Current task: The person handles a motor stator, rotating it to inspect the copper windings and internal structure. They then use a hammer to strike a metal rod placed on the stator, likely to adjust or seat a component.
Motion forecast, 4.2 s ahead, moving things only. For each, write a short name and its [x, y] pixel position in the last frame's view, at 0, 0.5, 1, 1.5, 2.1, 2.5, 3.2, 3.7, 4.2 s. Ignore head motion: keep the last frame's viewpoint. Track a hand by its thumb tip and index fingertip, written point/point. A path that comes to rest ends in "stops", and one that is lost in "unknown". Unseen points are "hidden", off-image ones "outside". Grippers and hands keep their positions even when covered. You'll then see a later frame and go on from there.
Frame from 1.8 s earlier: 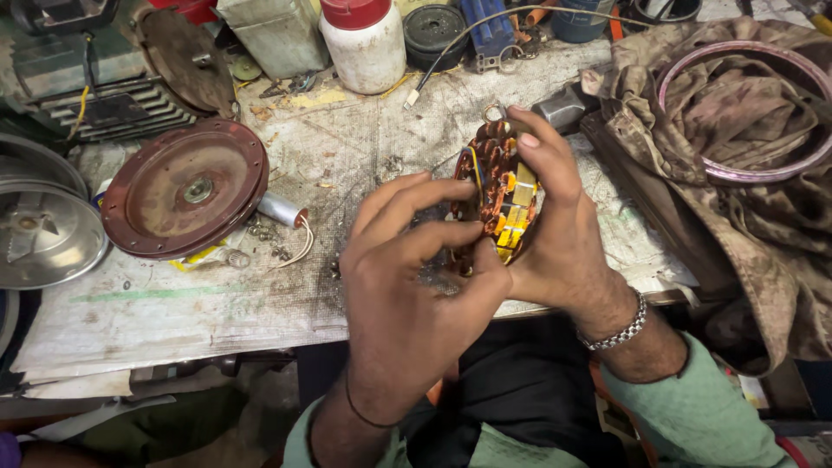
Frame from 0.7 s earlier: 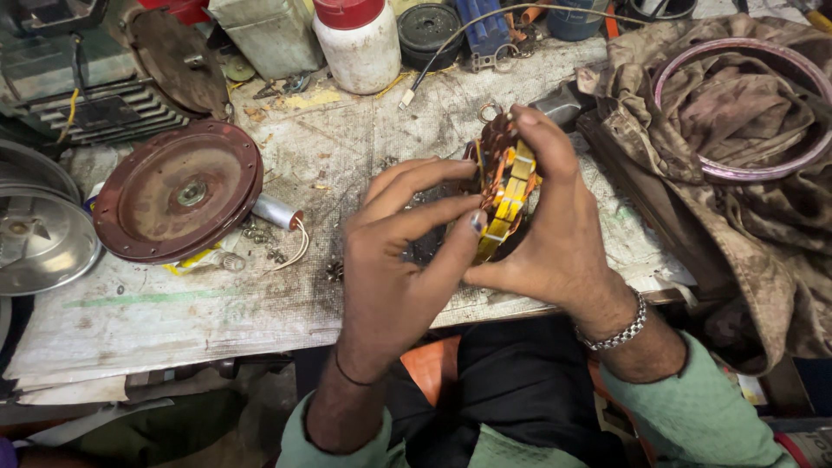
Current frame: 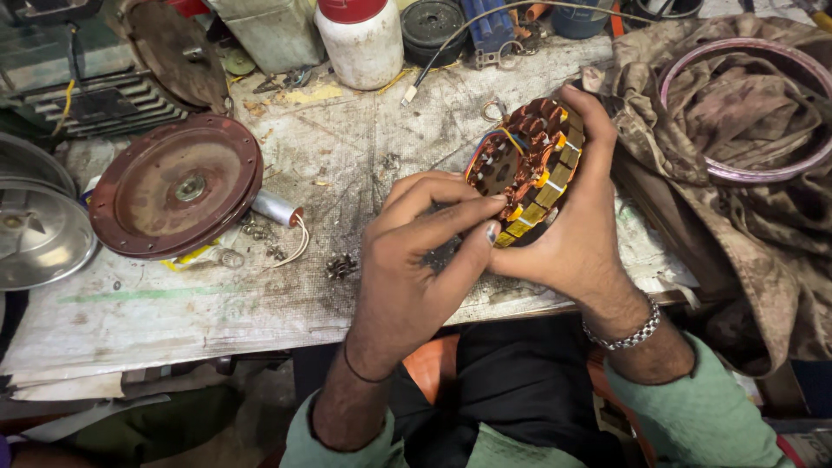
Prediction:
copper-wound motor stator: [525, 173] [535, 166] [541, 159] [532, 167] [519, 167] [516, 169] [511, 177] [513, 177] [516, 169]
left hand: [487, 234]/[496, 203] [501, 250]/[493, 184] [495, 239]/[486, 184] [496, 238]/[473, 194] [529, 251]/[533, 205] [531, 244]/[516, 187] [525, 264]/[512, 231] [520, 257]/[518, 218] [492, 246]/[487, 200]
right hand: [476, 229]/[573, 101] [478, 240]/[583, 96] [625, 181]/[539, 112] [665, 122]/[521, 134] [636, 150]/[520, 130] [627, 147]/[520, 123] [633, 177]/[529, 127] [617, 179]/[520, 131] [650, 132]/[520, 126]

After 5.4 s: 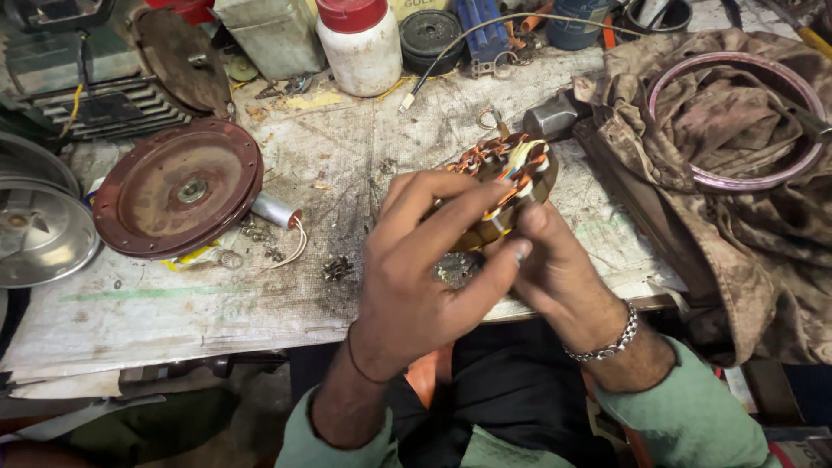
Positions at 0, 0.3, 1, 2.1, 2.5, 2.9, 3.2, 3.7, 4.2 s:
copper-wound motor stator: [501, 186] [500, 187] [495, 184] [513, 180] [520, 178] [524, 174] [525, 174] [500, 171] [500, 173]
left hand: [502, 246]/[493, 189] [484, 224]/[492, 193] [474, 231]/[475, 218] [488, 254]/[482, 203] [483, 246]/[475, 196] [493, 241]/[486, 189] [492, 244]/[488, 188] [495, 230]/[487, 172] [439, 225]/[468, 180]
right hand: [536, 206]/[481, 180] [519, 231]/[477, 178] [506, 238]/[491, 152] [623, 175]/[505, 146] [640, 160]/[511, 143] [640, 145]/[507, 148] [628, 139]/[484, 149] [597, 161]/[485, 149] [574, 211]/[512, 130]

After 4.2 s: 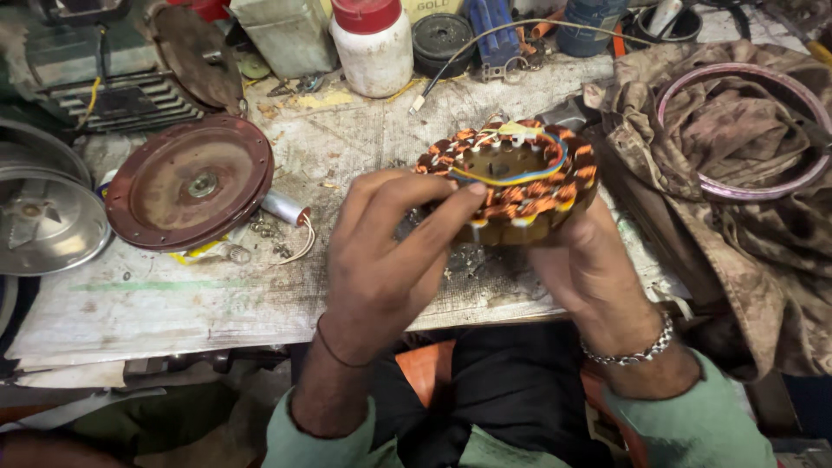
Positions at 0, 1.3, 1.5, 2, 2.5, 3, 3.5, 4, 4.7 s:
copper-wound motor stator: [510, 179] [470, 181] [478, 182] [481, 188] [487, 187] [488, 182] [521, 199] [509, 245] [480, 221]
left hand: [445, 230]/[476, 185] [369, 195]/[458, 138] [393, 204]/[430, 138] [404, 203]/[437, 140] [408, 205]/[442, 139] [410, 205]/[438, 141] [455, 213]/[530, 167] [504, 354]/[416, 194] [396, 222]/[410, 167]
right hand: [583, 222]/[524, 137] [479, 290]/[533, 100] [463, 274]/[492, 216] [495, 268]/[499, 243] [484, 255]/[496, 229] [463, 276]/[456, 213] [503, 300]/[589, 81] [500, 328]/[517, 145] [458, 312]/[521, 106]

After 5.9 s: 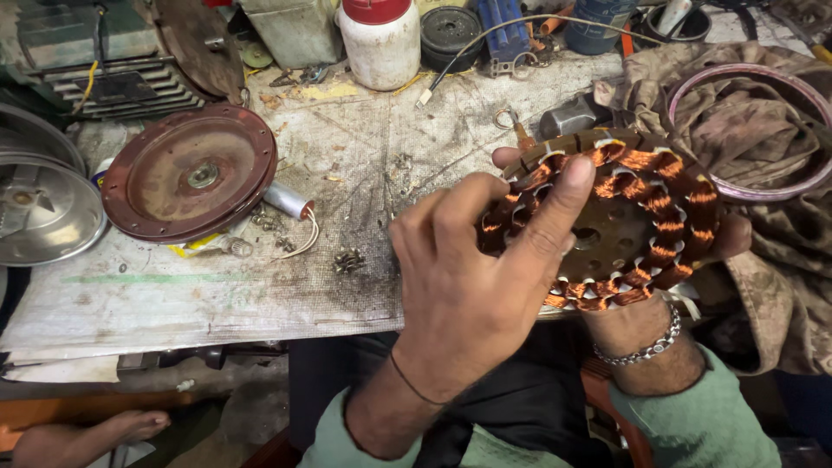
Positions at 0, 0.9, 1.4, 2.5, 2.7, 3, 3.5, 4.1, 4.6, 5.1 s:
copper-wound motor stator: [598, 224] [565, 236] [561, 232] [475, 212] [481, 212] [517, 214] [515, 231] stops
steel motor shaft: hidden hidden hidden hidden hidden hidden [821, 148] [707, 173] [600, 181] [555, 183]
left hand: [557, 231]/[585, 173] [507, 205]/[511, 189] [505, 195]/[502, 186] [483, 250]/[450, 197] [480, 248]/[452, 199] [477, 246]/[456, 201] [504, 271]/[483, 216] [539, 276]/[523, 230] [550, 245]/[541, 217] [511, 260]/[499, 245]
right hand: [755, 233]/[590, 161] [746, 249]/[587, 149] [717, 266]/[564, 143] [469, 262]/[511, 145] [460, 268]/[502, 146] [618, 206]/[676, 127] [783, 155]/[794, 146] [806, 159]/[764, 170] [591, 197]/[573, 148] [527, 234]/[516, 181]

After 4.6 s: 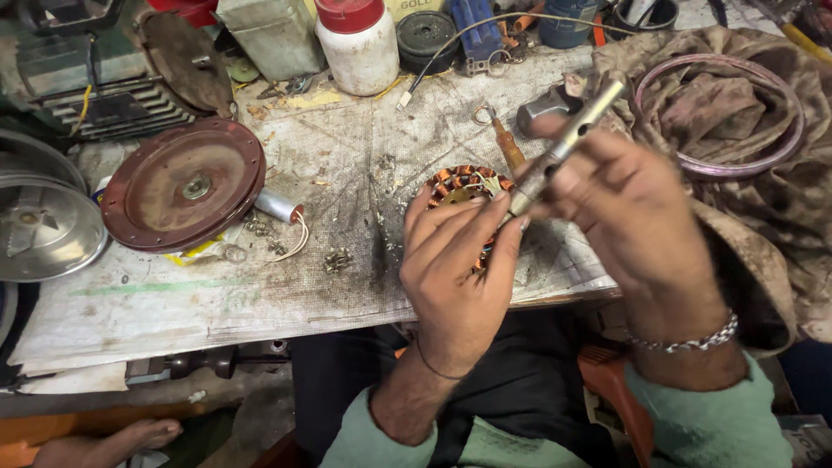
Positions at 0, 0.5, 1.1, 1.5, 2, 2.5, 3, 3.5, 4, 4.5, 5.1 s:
steel motor shaft: [559, 153] [517, 161] [520, 159] [521, 161] [516, 163] [520, 166] [518, 167] [517, 166] [517, 166] [517, 166] [512, 172]
left hand: [518, 224]/[506, 195] [484, 243]/[469, 227] [483, 228]/[466, 212] [482, 231]/[468, 213] [487, 236]/[470, 223] [492, 242]/[471, 237] [494, 245]/[481, 239] [496, 245]/[476, 244] [495, 247]/[475, 240] [495, 246]/[478, 240] [501, 249]/[460, 238]
right hand: [557, 172]/[537, 125] [498, 215]/[486, 163] [501, 205]/[492, 149] [503, 205]/[492, 148] [509, 205]/[495, 146] [512, 216]/[489, 148] [510, 221]/[485, 153] [505, 220]/[485, 152] [507, 220]/[484, 154] [519, 196]/[486, 154] [515, 205]/[490, 152]

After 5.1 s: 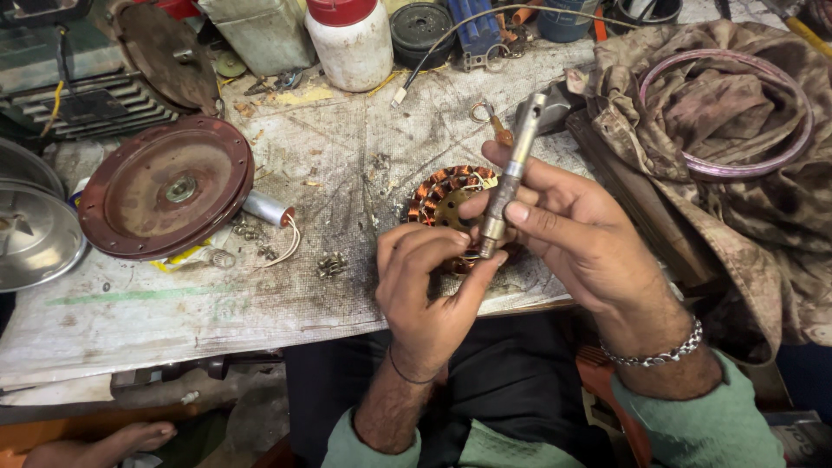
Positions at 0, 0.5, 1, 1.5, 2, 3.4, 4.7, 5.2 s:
copper-wound motor stator: [458, 212] [458, 212] [462, 222] [440, 208] stops
steel motor shaft: [512, 174] [470, 239] [420, 227] [420, 220] [411, 223] [414, 219] hidden hidden
stained brown cloth: [736, 181] [736, 181] [736, 181] [736, 181] [812, 158] [764, 79] [827, 201] [827, 201]
left hand: [501, 256]/[458, 245] [497, 275]/[476, 226] [406, 245]/[393, 230] [415, 239]/[401, 225] [410, 241]/[396, 226] [413, 234]/[402, 220] [379, 239]/[350, 212] unknown
right hand: [516, 209]/[488, 152] [526, 257]/[491, 189] [468, 301]/[500, 140] [447, 284]/[480, 155] [641, 163]/[660, 110] [700, 92]/[721, 34] unknown

